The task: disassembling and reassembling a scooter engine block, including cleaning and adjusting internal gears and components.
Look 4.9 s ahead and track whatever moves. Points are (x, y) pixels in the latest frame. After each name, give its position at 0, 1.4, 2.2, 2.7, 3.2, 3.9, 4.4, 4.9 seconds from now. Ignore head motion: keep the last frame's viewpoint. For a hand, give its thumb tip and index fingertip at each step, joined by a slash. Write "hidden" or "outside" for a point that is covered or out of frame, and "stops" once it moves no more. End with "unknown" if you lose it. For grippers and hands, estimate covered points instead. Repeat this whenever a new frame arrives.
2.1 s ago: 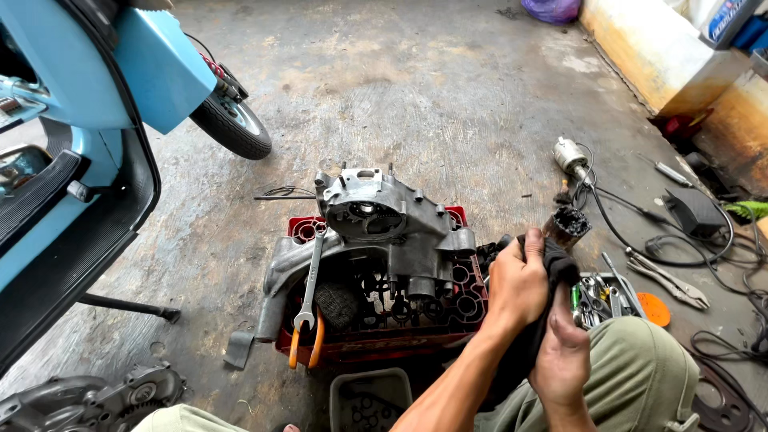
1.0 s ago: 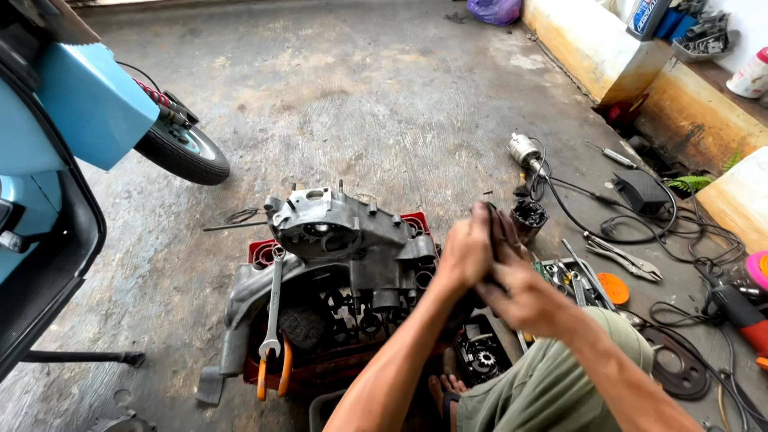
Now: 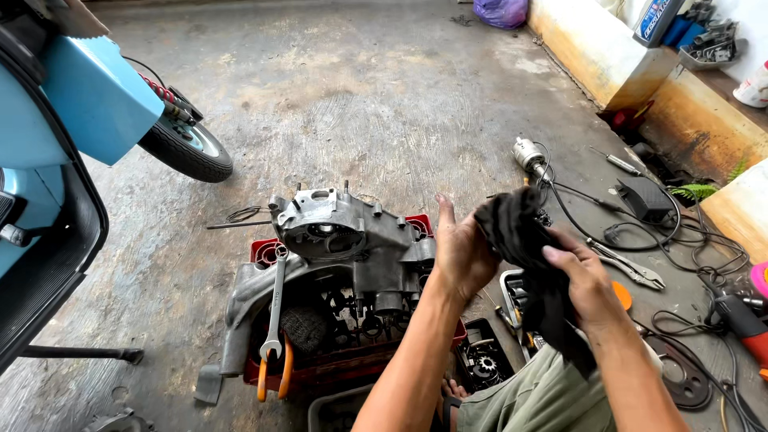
black cloth rag: (530, 258) (438, 283) (435, 292) stops
silver combination wrench: (276, 302) (276, 302) (265, 304) (394, 256) (404, 261) (354, 223) (314, 240) (282, 252)
left hand: (439, 198)/(505, 194) (301, 221)/(299, 234) (260, 326)/(252, 326) (361, 290)/(361, 283) (359, 281)/(366, 286) (326, 262)/(330, 259) (336, 265)/(338, 258) (331, 264)/(331, 257)
right hand: (548, 258)/(540, 235) (430, 312)/(437, 286) (438, 277)/(446, 265) (389, 256)/(381, 264) (418, 247)/(409, 255) (352, 227)/(356, 227) (322, 242)/(327, 242) (299, 257)/(298, 251)

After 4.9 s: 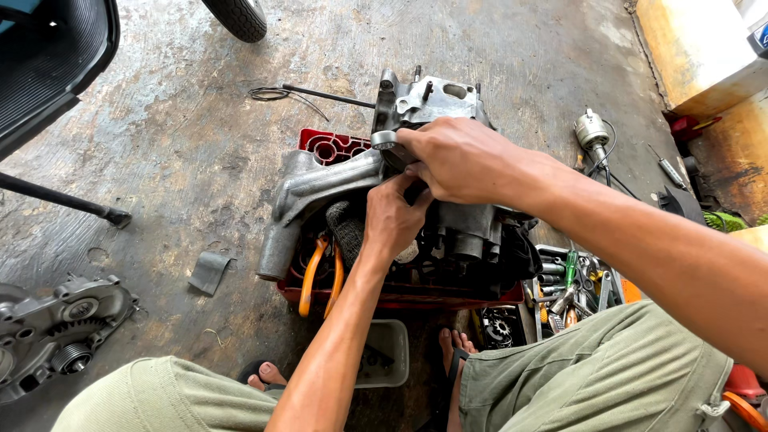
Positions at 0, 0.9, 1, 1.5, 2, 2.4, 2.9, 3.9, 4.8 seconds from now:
silver combination wrench: (408, 156) (406, 136) (431, 133) (514, 164) (514, 172) (509, 192) (511, 164) (436, 142) (491, 159)
left hand: (428, 189)/(428, 180) (432, 185)/(432, 181) (434, 193)/(435, 178) (445, 188)/(445, 179) (444, 191)/(442, 182) (443, 187)/(444, 179) (438, 188)/(443, 179) (428, 195)/(431, 185) (420, 192)/(419, 189)
right hand: (416, 168)/(413, 160) (422, 152)/(406, 129) (435, 147)/(441, 132) (524, 157)/(523, 155) (549, 181)/(537, 156) (516, 200)/(520, 195) (521, 172)/(520, 180) (456, 153)/(465, 160) (496, 171)/(501, 174)

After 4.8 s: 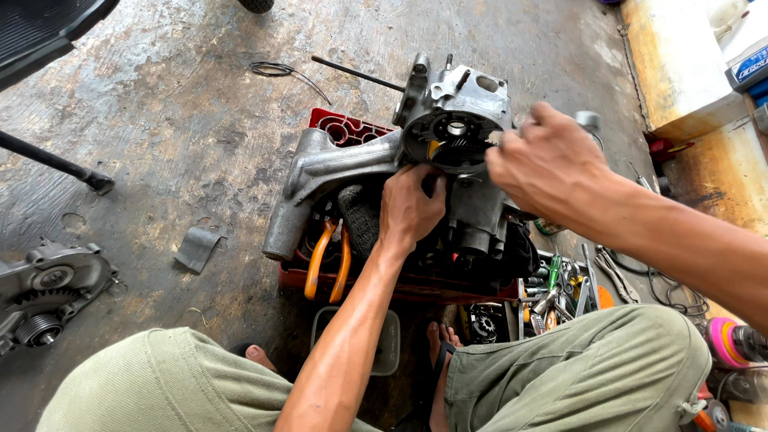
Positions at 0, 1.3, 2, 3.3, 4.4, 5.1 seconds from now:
silver combination wrench: (528, 149) (521, 143) (511, 137) (541, 156) (543, 167) (522, 151)
left hand: (441, 179)/(439, 175) (435, 118)/(422, 85) stops
right hand: (525, 163)/(528, 166) (499, 155)/(526, 168) (488, 148)/(520, 176) (527, 171)/(548, 168) (527, 180)/(545, 176) (510, 162)/(534, 181)

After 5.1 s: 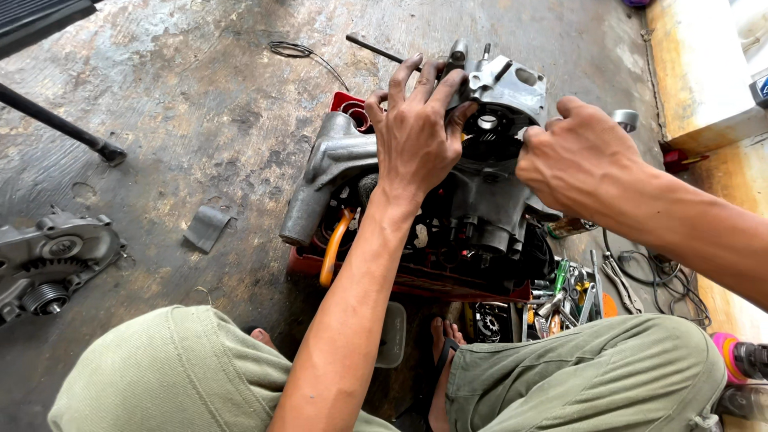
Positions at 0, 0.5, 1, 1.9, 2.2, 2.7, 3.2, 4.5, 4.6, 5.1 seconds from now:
silver combination wrench: (558, 146) (575, 180) (590, 200) (520, 132) (512, 133) (546, 140) (560, 154) (590, 166) (586, 160) (551, 140)
right hand: (543, 157)/(569, 179) (563, 184)/(565, 180) (578, 204)/(574, 195) (503, 144)/(531, 175) (495, 150)/(525, 176) (523, 156)/(555, 177) (543, 174)/(562, 171) (566, 173)/(587, 173) (559, 172)/(584, 166) (532, 148)/(552, 178)

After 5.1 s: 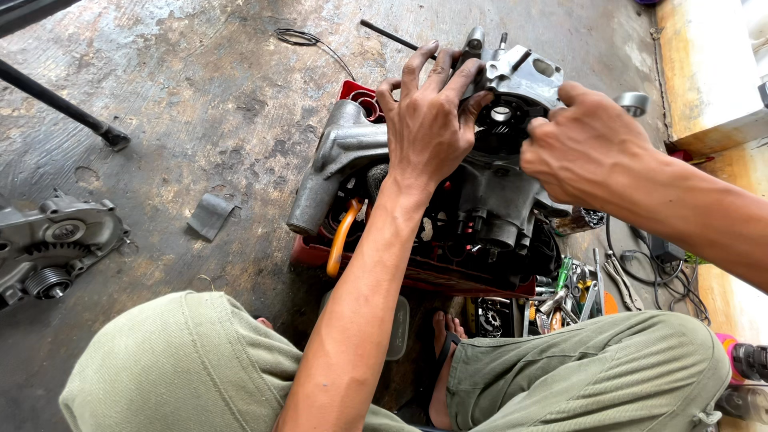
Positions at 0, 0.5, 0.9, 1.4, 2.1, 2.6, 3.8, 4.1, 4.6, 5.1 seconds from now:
silver combination wrench: (570, 134) (591, 158) (578, 197) (569, 208) (563, 207) (622, 186) (589, 190) (575, 210) (602, 164) (577, 150)
right hand: (549, 143)/(570, 173) (556, 173)/(578, 164) (568, 197)/(567, 190) (568, 211)/(569, 210) (534, 194)/(537, 190) (586, 185)/(564, 174) (542, 179)/(544, 178) (535, 194)/(541, 187) (548, 168)/(553, 174) (531, 166)/(537, 173)

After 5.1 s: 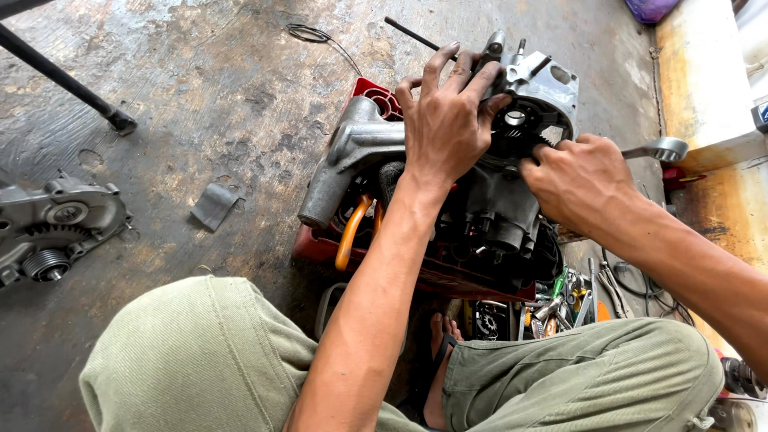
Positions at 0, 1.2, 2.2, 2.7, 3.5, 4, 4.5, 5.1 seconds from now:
silver combination wrench: (588, 160) (608, 170) (604, 170) (588, 208) (615, 179) (592, 149) (608, 186) (607, 217)
right hand: (542, 173)/(547, 180) (560, 177)/(559, 177) (551, 171)/(559, 173) (552, 194)/(550, 184) (567, 179)/(566, 178) (542, 171)/(558, 175) (562, 179)/(548, 165) (574, 205)/(569, 193)

